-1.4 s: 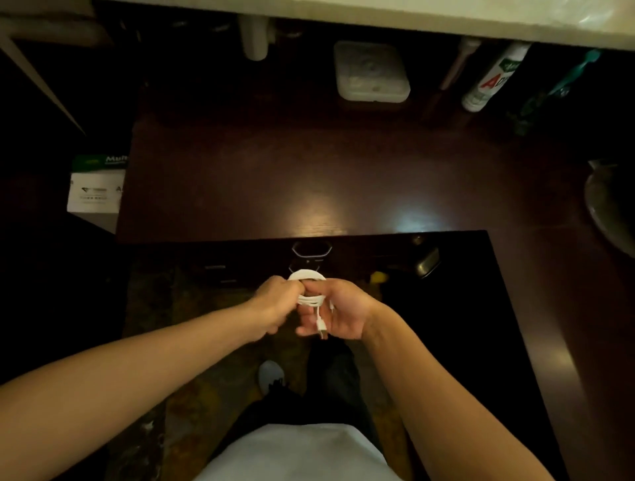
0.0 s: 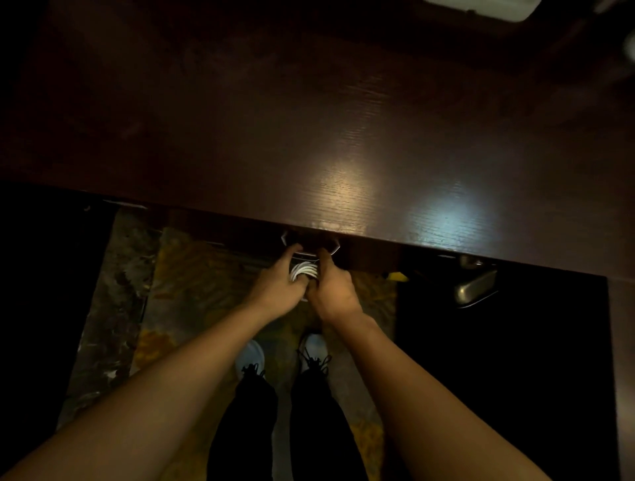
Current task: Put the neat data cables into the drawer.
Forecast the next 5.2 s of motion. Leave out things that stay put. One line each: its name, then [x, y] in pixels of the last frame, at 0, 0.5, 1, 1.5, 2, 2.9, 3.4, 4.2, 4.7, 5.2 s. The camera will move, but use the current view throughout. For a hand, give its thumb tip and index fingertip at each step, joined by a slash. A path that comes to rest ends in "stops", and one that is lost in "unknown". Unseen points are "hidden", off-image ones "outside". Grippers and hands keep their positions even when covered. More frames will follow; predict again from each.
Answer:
coiled white data cables: [304, 272] [302, 297] [328, 173] [339, 174] [339, 174] [339, 174] [347, 175] [336, 212] [301, 306] [305, 280]
dark wooden drawer with metal handle: [311, 238] [298, 252] [291, 255] [297, 261] [300, 264] [293, 311] [292, 319] stops
left hand: [305, 275]/[301, 242] [298, 274]/[301, 275] [279, 294]/[285, 273] [276, 294]/[283, 296] [275, 305]/[284, 304] [263, 433]/[260, 419] [332, 157]/[320, 157] [344, 200]/[334, 200] [288, 306]/[289, 298] [296, 274]/[289, 272]
right hand: [310, 280]/[321, 246] [323, 295]/[306, 283] [350, 169]/[355, 163] [309, 323]/[299, 299] [301, 331]/[296, 304] [297, 429]/[297, 419] [399, 172]/[393, 163] [351, 208]/[343, 214] [307, 321]/[307, 314] [314, 284]/[317, 277]

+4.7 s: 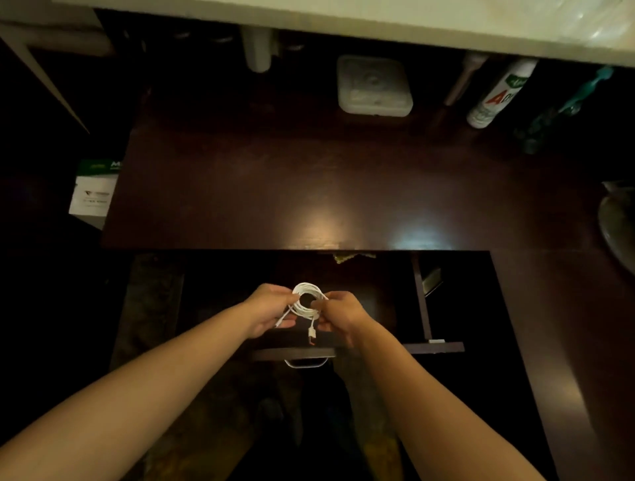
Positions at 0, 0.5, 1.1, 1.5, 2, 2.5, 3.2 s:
dark wooden drawer with metal handle: [303, 317] [303, 317] [303, 317] [303, 317] [303, 317] [292, 306] [298, 262]
left hand: [299, 298]/[298, 297] [297, 291]/[292, 292] [276, 294]/[275, 289] [283, 332]/[286, 335] [302, 403]/[304, 383] [299, 357]/[303, 348] [295, 281]/[296, 283]
right hand: [312, 306]/[312, 305] [312, 296]/[313, 292] [318, 287]/[323, 285] [328, 327]/[326, 324] [319, 407]/[315, 381] [314, 364]/[308, 356] [313, 285]/[309, 281]

